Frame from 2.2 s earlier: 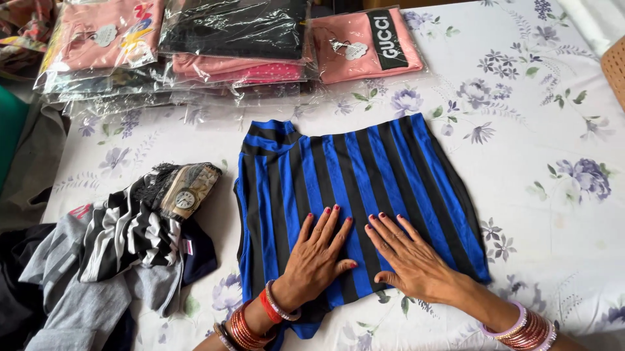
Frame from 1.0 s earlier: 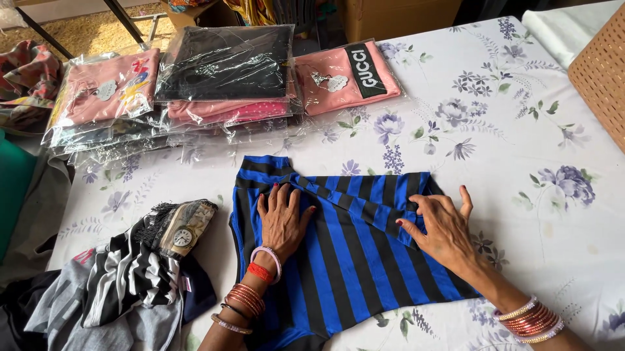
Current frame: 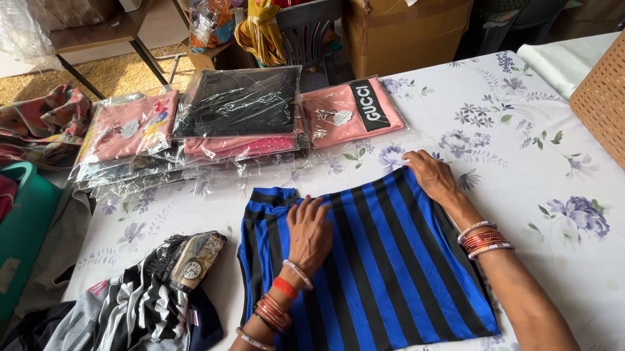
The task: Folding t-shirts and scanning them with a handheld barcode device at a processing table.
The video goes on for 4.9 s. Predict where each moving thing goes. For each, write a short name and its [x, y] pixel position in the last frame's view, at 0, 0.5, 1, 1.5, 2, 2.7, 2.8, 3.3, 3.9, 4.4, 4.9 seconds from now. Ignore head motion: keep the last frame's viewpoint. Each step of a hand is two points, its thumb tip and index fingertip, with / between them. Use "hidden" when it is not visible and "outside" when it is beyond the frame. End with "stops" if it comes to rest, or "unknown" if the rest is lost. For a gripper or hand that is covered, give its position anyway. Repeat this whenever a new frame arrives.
blue and black striped t-shirt: [363, 268] [367, 245] [367, 240] [362, 255] [345, 259] [348, 281] [346, 284] [339, 288] [341, 281] stops
left hand: [330, 223]/[329, 205] [411, 171]/[402, 164] [408, 161]/[405, 158] [412, 168]/[408, 158] [364, 182]/[362, 169] [267, 200]/[255, 196] [262, 196]/[253, 195] [256, 199]/[253, 191] [308, 233]/[301, 208] [256, 217]/[250, 197] [313, 249]/[306, 221]
right hand: [408, 166]/[406, 157] [454, 277]/[456, 243] [480, 311]/[482, 291] [389, 271]/[386, 239] [374, 192]/[390, 166] [374, 190]/[395, 163] [376, 189]/[397, 165] [378, 183]/[398, 158] [316, 248]/[309, 217] [391, 184]/[406, 159] [359, 236]/[366, 201]

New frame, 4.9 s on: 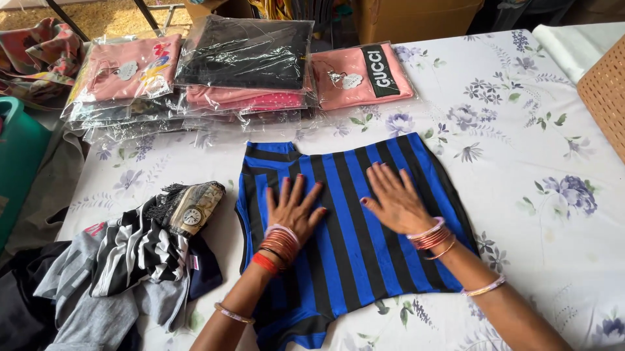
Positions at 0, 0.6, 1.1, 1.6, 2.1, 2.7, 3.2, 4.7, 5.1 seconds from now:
blue and black striped t-shirt: [352, 229] [352, 229] [352, 229] [352, 229] [352, 229] [352, 229] [358, 221] [353, 217] [360, 209]
left hand: [321, 209]/[315, 181] [334, 233]/[325, 199] [288, 255]/[277, 219] [338, 295]/[331, 254] [279, 334]/[268, 278] outside/[274, 339] [255, 291]/[257, 282] [254, 293]/[241, 271] [308, 287]/[309, 266]
right hand: [367, 199]/[377, 166] [363, 229]/[371, 194] [456, 241]/[462, 206] [384, 287]/[383, 243] [456, 271]/[459, 228] [480, 305]/[475, 288] [479, 302]/[477, 287] [461, 229]/[466, 210] [418, 261]/[419, 224]

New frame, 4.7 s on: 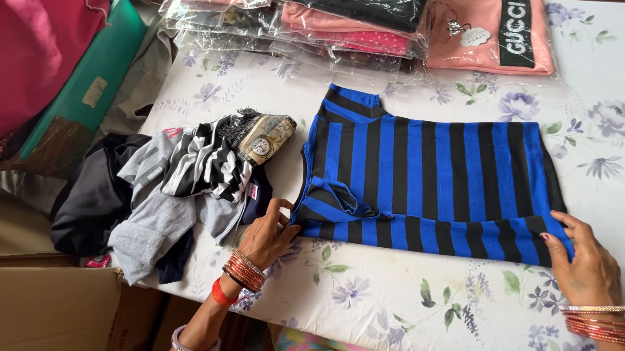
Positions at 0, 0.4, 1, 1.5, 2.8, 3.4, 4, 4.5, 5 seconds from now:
blue and black striped t-shirt: [425, 187] [438, 180] [432, 179] [432, 179] [419, 188] [413, 201] stops
left hand: [299, 231]/[292, 207] [354, 243]/[362, 223] [358, 217]/[367, 182] [392, 251]/[412, 211] [340, 124]/[336, 108] [327, 161]/[328, 150] [313, 141]/[319, 138] [361, 167]/[351, 133] [361, 166]/[352, 134]
right hand: [544, 236]/[560, 217] [483, 255]/[501, 217] [522, 245]/[551, 209] [478, 227]/[497, 188] [518, 141]/[509, 136] [520, 185]/[512, 177] [506, 188]/[510, 181] [471, 190]/[491, 157] [553, 186]/[575, 181]

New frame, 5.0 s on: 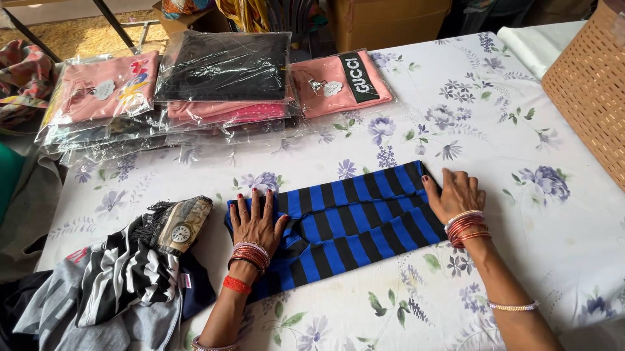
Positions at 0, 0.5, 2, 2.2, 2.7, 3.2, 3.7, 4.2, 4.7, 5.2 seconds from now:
blue and black striped t-shirt: [342, 226] [332, 225] [298, 244] [295, 245] [290, 245] [291, 250] [291, 245] [294, 248] stops
left hand: [286, 215]/[268, 190] [286, 214]/[268, 189] [169, 269]/[172, 235] [166, 277]/[168, 241] [192, 259]/[188, 233] [254, 213]/[242, 211] [254, 224]/[237, 220] [262, 302]/[259, 294] [279, 266]/[274, 252] [274, 225]/[239, 204]
right hand: [428, 177]/[440, 168] [419, 184]/[436, 185] [275, 216]/[272, 212] [265, 222]/[264, 213] [277, 242]/[272, 229] [339, 293]/[337, 260] [350, 276]/[352, 267] [358, 279]/[359, 270] [341, 263]/[334, 243] [313, 232]/[321, 193]

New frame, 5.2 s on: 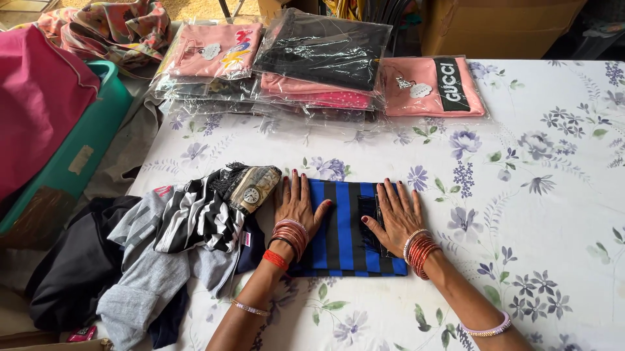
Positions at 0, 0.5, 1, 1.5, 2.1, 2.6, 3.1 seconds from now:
blue and black striped t-shirt: [349, 228] [349, 228] [347, 228] [344, 224] [291, 198] [293, 173] [222, 144]
black and white striped top with clock patch: [215, 210] [196, 207] [211, 235] stops
left hand: [332, 201]/[302, 174] [230, 204]/[222, 172] [245, 261]/[246, 258] [349, 202]/[345, 185] [254, 188]/[281, 169] [255, 158]/[279, 140] [200, 138]/[207, 125]
right hand: [366, 219]/[382, 184] [382, 214]/[396, 180] [384, 223]/[395, 193] [370, 222]/[380, 189] [262, 188]/[265, 166] [348, 150]/[313, 161] [263, 133]/[263, 131]

